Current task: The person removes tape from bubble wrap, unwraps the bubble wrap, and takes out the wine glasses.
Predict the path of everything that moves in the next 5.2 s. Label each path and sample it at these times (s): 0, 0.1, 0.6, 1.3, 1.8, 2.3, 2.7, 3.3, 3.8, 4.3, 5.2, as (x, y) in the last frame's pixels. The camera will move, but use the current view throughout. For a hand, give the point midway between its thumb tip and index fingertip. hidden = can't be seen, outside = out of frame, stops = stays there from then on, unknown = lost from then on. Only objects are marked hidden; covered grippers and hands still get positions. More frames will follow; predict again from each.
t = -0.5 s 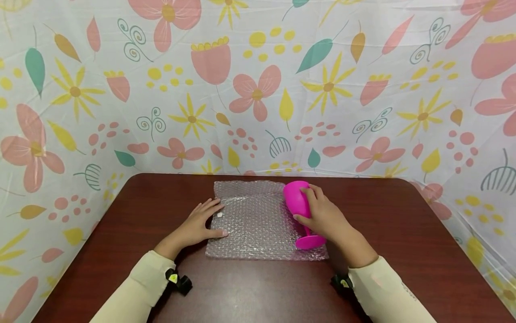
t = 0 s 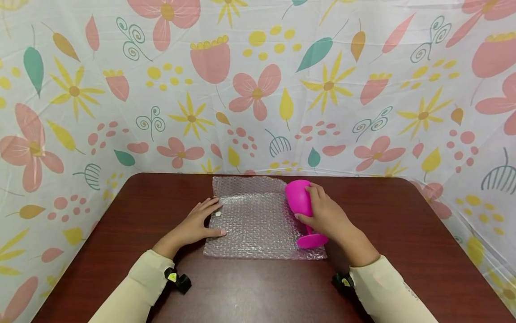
pink plastic wine glass: (302, 207) (302, 206) (303, 205) (306, 205) (309, 205) (310, 204) (311, 204) (310, 203) (310, 200) (313, 193) (325, 186)
right hand: (310, 202) (311, 201) (309, 199) (316, 199) (320, 199) (321, 202) (323, 205) (323, 208) (320, 210) (323, 205) (328, 195)

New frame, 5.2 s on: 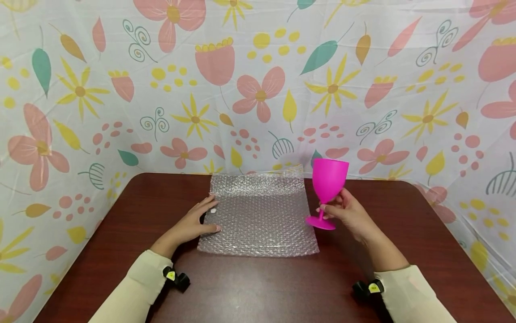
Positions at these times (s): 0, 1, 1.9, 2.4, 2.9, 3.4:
pink plastic wine glass: (327, 188) (337, 179) (335, 182) stops
right hand: (331, 198) (338, 188) (335, 193) (335, 195) (335, 194) (338, 203)

